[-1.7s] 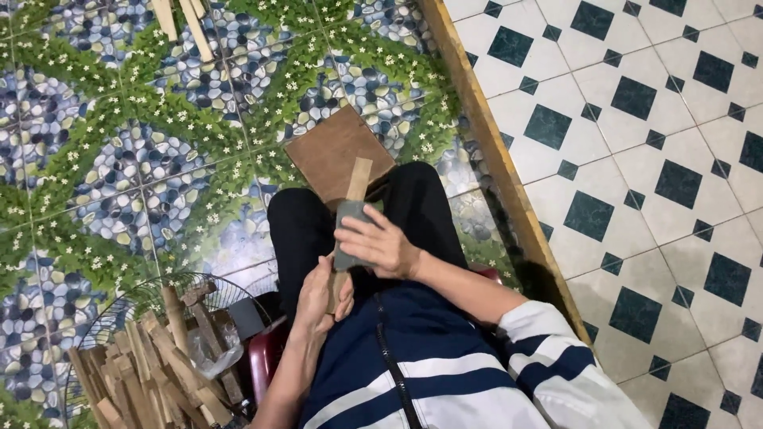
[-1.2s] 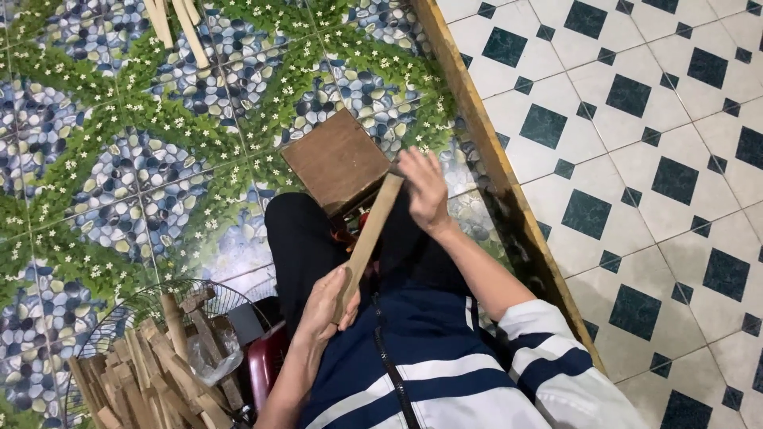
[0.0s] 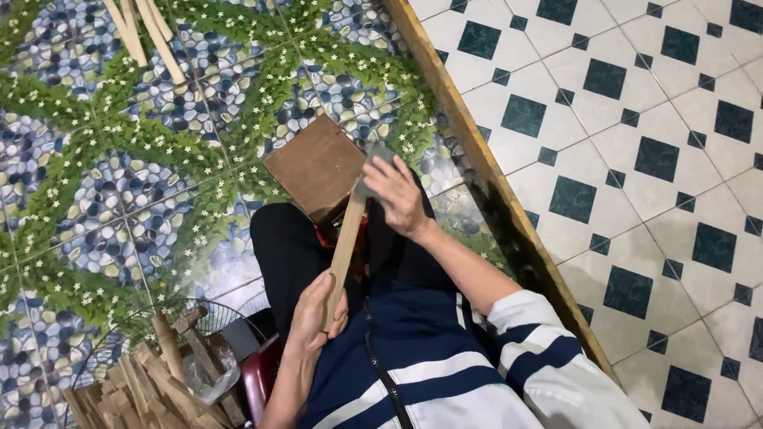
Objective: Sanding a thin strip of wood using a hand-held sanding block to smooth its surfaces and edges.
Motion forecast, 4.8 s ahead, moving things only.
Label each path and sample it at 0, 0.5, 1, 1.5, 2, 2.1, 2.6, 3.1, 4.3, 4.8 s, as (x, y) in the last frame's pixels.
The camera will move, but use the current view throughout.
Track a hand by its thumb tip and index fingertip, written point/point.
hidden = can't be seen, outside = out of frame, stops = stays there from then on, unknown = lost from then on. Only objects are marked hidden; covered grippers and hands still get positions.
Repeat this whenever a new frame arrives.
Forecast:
thin wooden strip: (345, 253) (325, 245) (339, 257) (343, 251) (339, 255) (342, 258) (328, 244) (328, 244) (338, 245) (350, 253)
gray sanding block: (376, 174) (337, 257) (350, 204) (381, 186) (341, 229) (349, 210) (387, 175) (332, 248) (333, 252) (377, 178)
left hand: (330, 277)/(349, 264) (294, 270)/(334, 286) (323, 272)/(349, 274) (344, 288)/(344, 258) (344, 292)/(342, 283) (344, 294)/(343, 263) (333, 286)/(334, 273) (335, 290)/(330, 265) (341, 293)/(339, 292) (349, 295)/(348, 267)
right hand: (376, 190)/(364, 178) (359, 297)/(324, 270) (352, 233)/(337, 219) (386, 206)/(373, 182) (347, 247)/(328, 243) (353, 228)/(336, 224) (391, 192)/(379, 170) (358, 274)/(318, 261) (354, 276)/(320, 266) (376, 195)/(364, 180)

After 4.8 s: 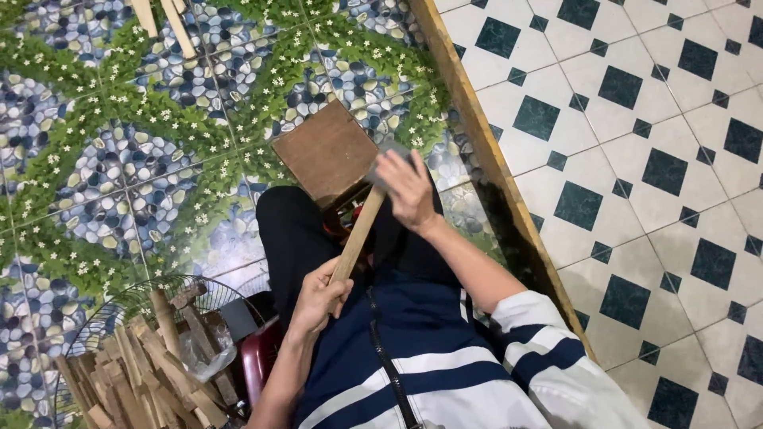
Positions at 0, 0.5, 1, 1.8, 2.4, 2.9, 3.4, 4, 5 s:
thin wooden strip: (356, 240) (338, 226) (341, 233) (339, 227) (348, 236) (337, 225) (337, 231) (359, 232) (352, 237)
gray sanding block: (390, 167) (345, 246) (347, 216) (339, 252) (368, 182) (358, 214) (350, 213) (419, 164) (371, 178)
left hand: (352, 282)/(353, 254) (301, 255)/(342, 247) (310, 251)/(352, 260) (308, 259)/(342, 255) (329, 257)/(352, 255) (320, 254)/(343, 244) (321, 251)/(349, 255) (341, 261)/(356, 246) (352, 279)/(352, 249)
right hand: (387, 183)/(377, 168) (370, 285)/(330, 254) (357, 241)/(332, 227) (368, 291)/(324, 266) (369, 203)/(356, 187) (368, 240)/(345, 222) (362, 238)/(336, 224) (417, 160)/(406, 144) (373, 198)/(359, 184)

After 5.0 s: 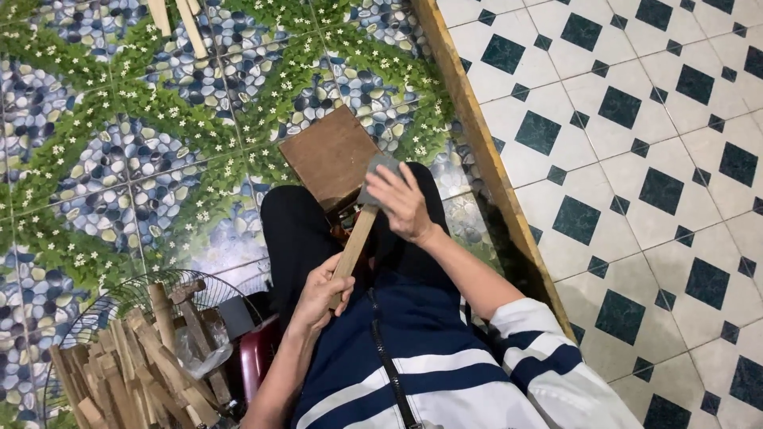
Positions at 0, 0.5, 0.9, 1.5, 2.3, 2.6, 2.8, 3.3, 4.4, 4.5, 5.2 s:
thin wooden strip: (356, 238) (347, 233) (343, 233) (359, 238) (348, 239) (361, 236) (347, 227) (338, 222) (341, 230) (346, 234) (336, 225)
gray sanding block: (378, 181) (372, 207) (349, 229) (410, 168) (355, 216) (391, 174) (419, 170) (346, 235) (362, 205) (375, 190) (338, 241)
left hand: (355, 280)/(356, 250) (321, 251)/(354, 253) (310, 253)/(352, 259) (347, 266)/(358, 250) (347, 276)/(350, 260) (350, 282)/(355, 248) (344, 273)/(344, 243) (319, 250)/(342, 244) (325, 261)/(342, 238) (330, 263)/(345, 241) (310, 265)/(326, 242)
right hand: (379, 200)/(366, 186) (381, 247)/(358, 209) (366, 260)/(333, 240) (407, 174)/(400, 161) (362, 252)/(339, 228) (392, 197)/(375, 179) (412, 169)/(408, 153) (360, 261)/(330, 248) (368, 241)/(345, 219) (375, 217)/(358, 201) (350, 281)/(321, 255)

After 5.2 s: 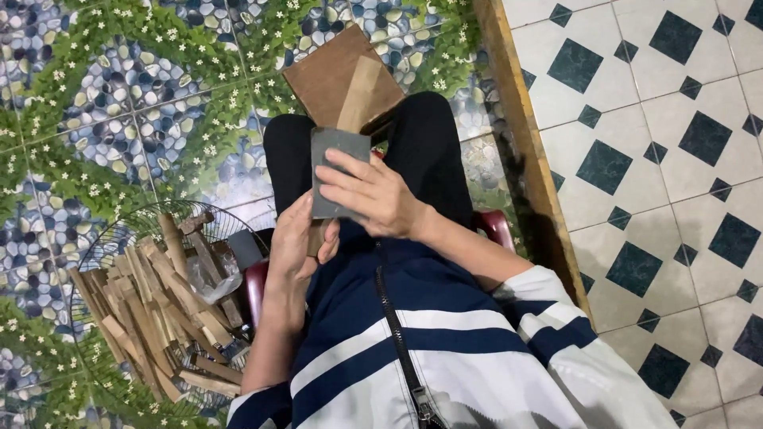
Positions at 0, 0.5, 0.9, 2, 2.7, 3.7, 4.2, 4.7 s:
thin wooden strip: (340, 158) (364, 178) (347, 162) (350, 140) (336, 144) (355, 155) (340, 155) (358, 160)
gray sanding block: (340, 174) (430, 81) (357, 166) (337, 163) (410, 78) (419, 70) (337, 168) (432, 64)
left hand: (312, 200)/(329, 177) (337, 206)/(354, 186) (302, 193)/(348, 204) (305, 180)/(346, 188) (320, 179)/(336, 169) (335, 192)/(353, 181) (322, 187)/(335, 179) (336, 196)/(347, 173)
right hand: (352, 217)/(323, 189) (416, 107)/(410, 86) (364, 213)/(336, 179) (354, 198)/(322, 172) (399, 115)/(387, 91) (407, 109)/(397, 86) (355, 205)/(326, 176) (412, 95)/(411, 70)

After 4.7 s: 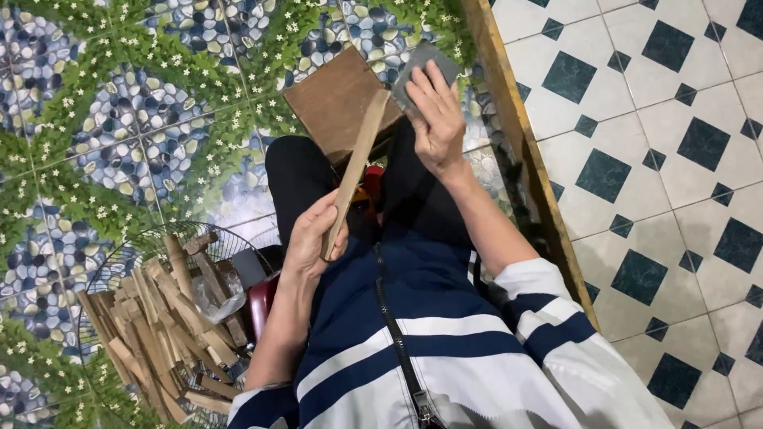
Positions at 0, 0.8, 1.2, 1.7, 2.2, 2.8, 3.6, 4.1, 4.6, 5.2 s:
thin wooden strip: (354, 174) (350, 173) (336, 166) (341, 172) (351, 169) (342, 166) (336, 165) (346, 174) (336, 169) (347, 177)
gray sanding block: (423, 80) (377, 119) (395, 105) (347, 162) (426, 79) (338, 180) (346, 173) (382, 119) (347, 180) (367, 131)
left hand: (334, 210)/(344, 187) (333, 208)/(339, 187) (324, 212)/(333, 177) (333, 238)/(345, 190) (335, 229)/(348, 205) (340, 230)/(340, 200) (313, 203)/(329, 181) (329, 207)/(342, 184) (319, 207)/(331, 188) (333, 210)/(341, 187)
right hand: (405, 110)/(404, 86) (371, 146)/(362, 127) (392, 139)/(382, 118) (360, 200)/(332, 171) (407, 119)/(405, 90) (349, 217)/(327, 189) (362, 221)/(335, 184) (377, 149)/(365, 125) (362, 218)/(333, 188) (366, 169)/(353, 141)

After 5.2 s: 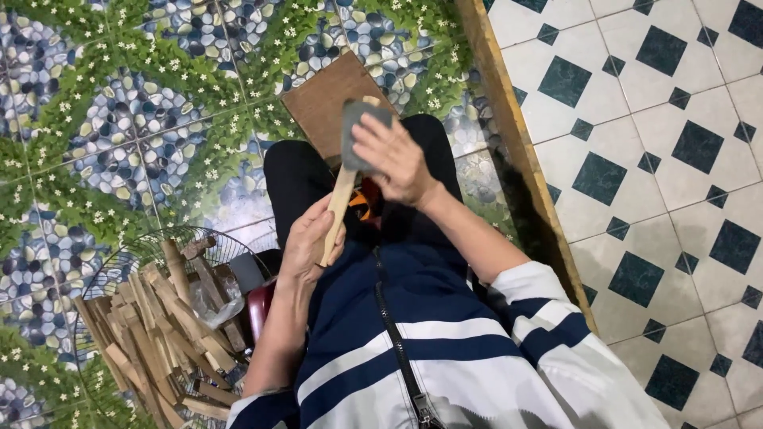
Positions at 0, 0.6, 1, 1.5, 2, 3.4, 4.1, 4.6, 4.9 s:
thin wooden strip: (345, 181) (338, 175) (340, 179) (341, 177) (334, 176) (342, 185) (325, 178) (332, 184) (347, 186)
gray sanding block: (365, 136) (358, 161) (347, 160) (413, 95) (339, 179) (359, 144) (344, 170) (346, 158) (388, 108)
left hand: (331, 214)/(339, 192) (324, 212)/(337, 191) (326, 212)/(339, 195) (325, 211)/(342, 188) (320, 208)/(334, 202) (326, 211)/(345, 193) (303, 208)/(330, 196) (309, 206)/(343, 207) (324, 219)/(351, 191)
right hand: (364, 174)/(351, 145) (367, 199)/(342, 169) (363, 202)/(336, 171) (396, 135)/(385, 107) (356, 222)/(325, 190) (362, 186)/(342, 154) (362, 200)/(337, 170) (356, 201)/(333, 166) (377, 142)/(370, 112)

